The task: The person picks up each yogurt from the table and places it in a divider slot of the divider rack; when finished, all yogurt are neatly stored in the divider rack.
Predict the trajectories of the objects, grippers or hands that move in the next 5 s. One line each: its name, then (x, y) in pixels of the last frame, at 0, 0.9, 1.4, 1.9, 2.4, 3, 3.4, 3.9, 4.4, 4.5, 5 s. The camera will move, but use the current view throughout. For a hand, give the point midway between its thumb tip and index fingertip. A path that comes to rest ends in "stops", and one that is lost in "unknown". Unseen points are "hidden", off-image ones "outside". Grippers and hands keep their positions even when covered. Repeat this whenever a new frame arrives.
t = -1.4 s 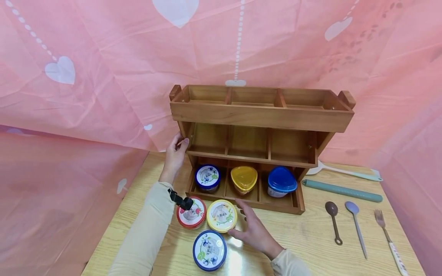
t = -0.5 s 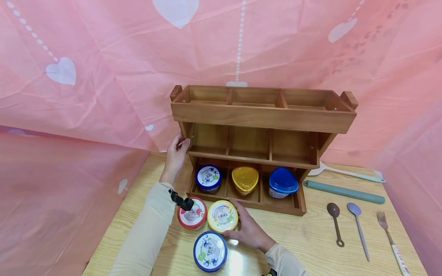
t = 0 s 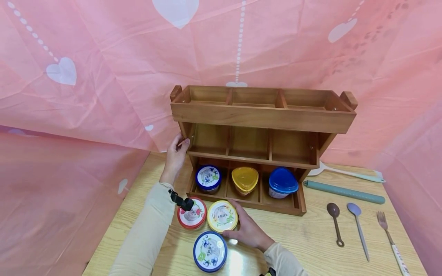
yellow-lidded yogurt cup: (222, 217) (235, 212) (249, 205) (275, 190) (297, 168) (304, 147) (301, 143) (297, 142) stops
right hand: (232, 215) (246, 212) (260, 206) (287, 192) (309, 171) (314, 149) (312, 141) (307, 140) (308, 140) (308, 139) (313, 143)

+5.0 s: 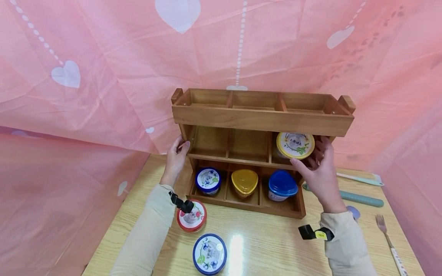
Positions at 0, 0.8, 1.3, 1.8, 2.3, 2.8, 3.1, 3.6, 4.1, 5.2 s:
blue-lidded round yogurt cup: (209, 254) (209, 254) (209, 254) (209, 254) (209, 254) (209, 253) (209, 253) (211, 252) (223, 234) (251, 163)
right hand: (312, 146) (291, 177) (255, 204) (228, 232) (218, 246) (216, 250) (215, 249) (216, 249) (230, 232) (260, 163)

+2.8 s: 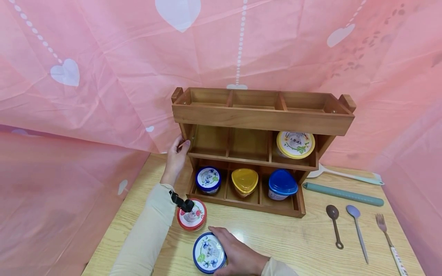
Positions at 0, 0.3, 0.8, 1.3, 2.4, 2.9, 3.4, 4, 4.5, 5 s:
blue-lidded round yogurt cup: (209, 252) (209, 252) (211, 251) (223, 233) (251, 162) (253, 143) (251, 141) (246, 141) stops
right hand: (216, 248) (215, 248) (216, 248) (230, 231) (260, 162) (262, 142) (260, 139) (254, 140) (254, 140) (257, 144)

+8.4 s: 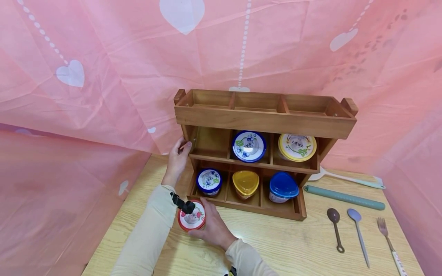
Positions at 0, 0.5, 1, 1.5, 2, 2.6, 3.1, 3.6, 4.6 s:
red-lidded yogurt cup: (191, 216) (191, 216) (192, 216) (195, 212) (205, 212) (215, 202) (216, 190) (211, 173) (208, 150)
right hand: (202, 215) (200, 215) (200, 215) (204, 211) (213, 211) (224, 203) (226, 190) (221, 174) (217, 149)

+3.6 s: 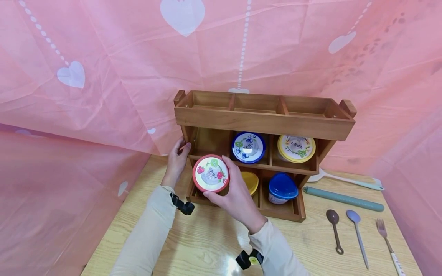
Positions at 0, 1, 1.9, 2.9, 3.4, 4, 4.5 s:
red-lidded yogurt cup: (211, 174) (208, 150) (205, 140) stops
right hand: (220, 174) (217, 150) (214, 138) unknown

